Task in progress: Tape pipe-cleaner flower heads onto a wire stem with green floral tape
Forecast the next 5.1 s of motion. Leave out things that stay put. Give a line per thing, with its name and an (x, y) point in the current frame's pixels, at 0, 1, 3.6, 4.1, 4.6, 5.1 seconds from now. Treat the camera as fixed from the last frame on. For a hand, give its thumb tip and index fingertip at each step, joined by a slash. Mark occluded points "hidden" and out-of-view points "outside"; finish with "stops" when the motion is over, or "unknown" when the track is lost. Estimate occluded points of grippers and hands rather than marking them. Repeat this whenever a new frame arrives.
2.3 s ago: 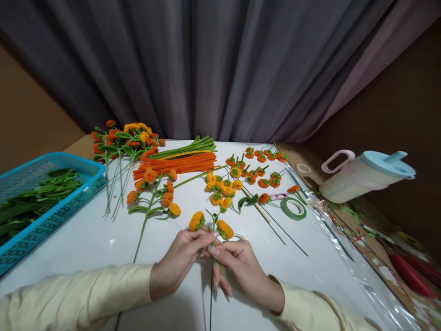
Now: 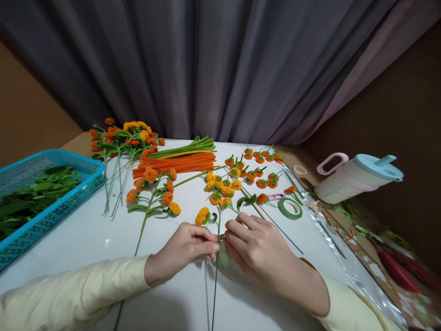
green wire stem with yellow flower: (217, 257) (220, 259) (221, 251) (218, 247) stops
yellow pipe-cleaner flower head: hidden (232, 233) (234, 230) (231, 228) (225, 224) (227, 223)
left hand: (227, 251)/(220, 252) (230, 246)/(223, 250) (227, 240)/(219, 245) (225, 238)/(218, 247) (222, 236)/(219, 246) (221, 229)/(218, 241)
right hand: (226, 237)/(232, 247) (240, 242)/(226, 232) unknown

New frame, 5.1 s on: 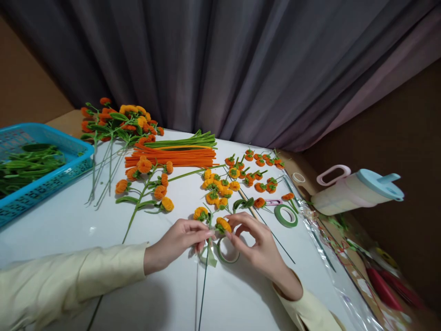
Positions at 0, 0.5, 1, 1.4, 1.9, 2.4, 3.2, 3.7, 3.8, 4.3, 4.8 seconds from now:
green wire stem with yellow flower: (207, 253) (207, 252) (207, 252) (209, 254) (213, 254) (213, 254) (208, 255) (206, 259) (206, 260) (205, 262) (203, 264)
yellow pipe-cleaner flower head: (223, 226) (235, 214) stops
light green floral tape roll: (228, 250) (228, 250) (228, 250) (228, 250) (228, 250) (228, 250) (240, 241) outside (208, 329) (179, 272) (218, 249)
left hand: (216, 232)/(211, 244) (214, 232)/(211, 244) (214, 231)/(208, 246) (213, 229)/(203, 253) (217, 206)/(216, 203) (229, 225)/(218, 229) (223, 227)/(213, 238) (221, 228)/(213, 240) (221, 229)/(212, 240) (222, 231)/(213, 241) (221, 232)/(212, 244)
right hand: (229, 231)/(225, 222) (239, 219)/(235, 214) (228, 229)/(227, 228) (209, 239)/(214, 237) (215, 247)/(220, 243) (216, 244)/(221, 243) (253, 239)/(238, 234) (262, 323)/(247, 316) outside/(201, 315) (220, 267)/(222, 261) (228, 249)/(221, 238)

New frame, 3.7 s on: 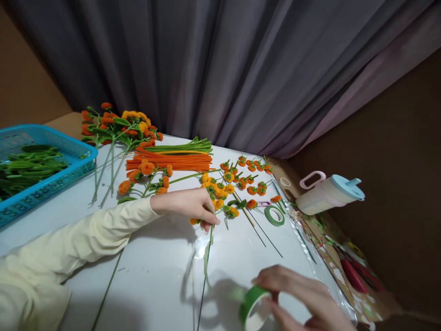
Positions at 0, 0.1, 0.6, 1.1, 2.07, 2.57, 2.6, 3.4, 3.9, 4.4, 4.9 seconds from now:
light green floral tape roll: (256, 309) (212, 306) (183, 264) (217, 244) (235, 254) (242, 248) (243, 248) (203, 261) (174, 270) (180, 256) (189, 265)
right hand: (256, 296)/(245, 290) (219, 309)/(206, 294) (220, 258)/(221, 253) (225, 245)/(219, 235) (208, 242)/(215, 247) (239, 235)/(232, 233) (241, 234)/(235, 232) unknown

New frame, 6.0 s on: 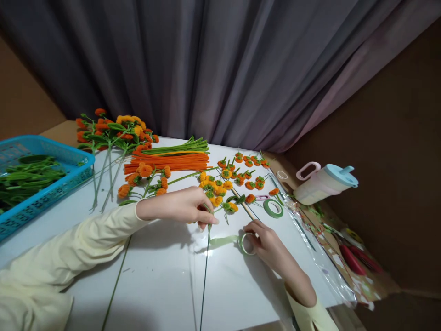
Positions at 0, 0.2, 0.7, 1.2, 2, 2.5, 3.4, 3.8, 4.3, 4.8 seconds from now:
light green floral tape roll: (247, 243) (258, 236) (246, 230) (250, 243) (254, 249) (255, 256) stops
right hand: (251, 231)/(242, 231) (262, 232)/(257, 223) (254, 255)/(254, 233) (259, 249)/(259, 254) (254, 255)/(247, 241) (254, 239)/(246, 235) (211, 243)/(216, 240) (214, 236)/(219, 241) (215, 251)/(218, 240) (217, 240)/(221, 241)

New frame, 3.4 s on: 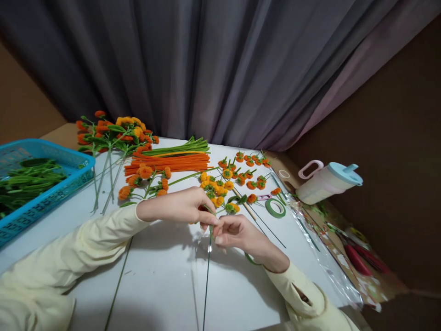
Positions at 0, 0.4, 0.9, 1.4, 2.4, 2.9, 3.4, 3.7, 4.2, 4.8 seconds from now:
yellow pipe-cleaner flower head: (232, 208) (232, 208) (232, 208) (232, 208) (232, 208) (232, 207) (239, 214) (232, 217) (227, 217) (229, 220)
left hand: (220, 223)/(210, 234) (220, 224)/(205, 233) (222, 231)/(213, 234) (221, 232)/(210, 235) (221, 232)/(213, 234) (222, 227)/(211, 231) (226, 218)/(207, 231) (224, 221)/(207, 230) (221, 225)/(208, 233) (221, 226)/(212, 236)
right hand: (212, 244)/(217, 241) (215, 238)/(220, 243) (216, 253)/(219, 241) (218, 242)/(222, 242) (221, 238)/(220, 236) (240, 208)/(233, 205) (242, 215)/(233, 213) (236, 225)/(226, 216) (235, 227)/(226, 220) (224, 247)/(213, 235)

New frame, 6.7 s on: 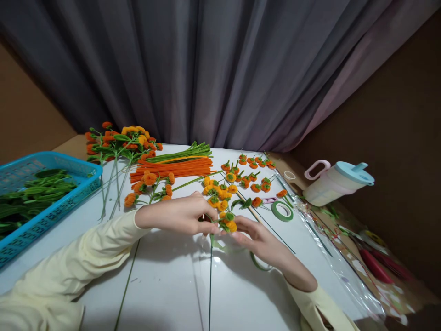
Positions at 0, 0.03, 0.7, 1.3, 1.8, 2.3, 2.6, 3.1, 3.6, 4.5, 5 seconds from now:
green wire stem with yellow flower: (212, 254) (211, 254) (210, 253) (211, 259) (212, 263) (215, 262) (215, 263) (215, 264) (217, 264) (220, 263) (220, 261)
yellow pipe-cleaner flower head: (229, 224) (229, 224) (227, 223) (228, 225) (234, 231) (239, 231) (239, 231) (241, 235) (243, 235) (243, 234) (242, 230)
light green floral tape roll: (260, 261) (260, 261) (291, 246) (149, 324) (153, 319) (227, 259) (253, 239) (255, 230) (256, 223) (244, 221) (244, 221)
left hand: (222, 232)/(207, 239) (222, 232)/(207, 239) (220, 229)/(204, 240) (220, 231)/(204, 240) (224, 238)/(202, 242) (226, 238)/(208, 245) (227, 238)/(205, 245) (227, 240)/(206, 250) (229, 240)/(209, 250) (229, 240)/(215, 251) (230, 238)/(216, 247)
right hand: (229, 232)/(224, 226) (230, 232)/(227, 231) (302, 259)/(293, 239) (214, 284)/(200, 280) (167, 319)/(158, 292) (228, 247)/(220, 246) (247, 236)/(238, 238) (258, 235)/(241, 236) (266, 234)/(247, 216) (232, 253)/(217, 240) (232, 246)/(221, 240)

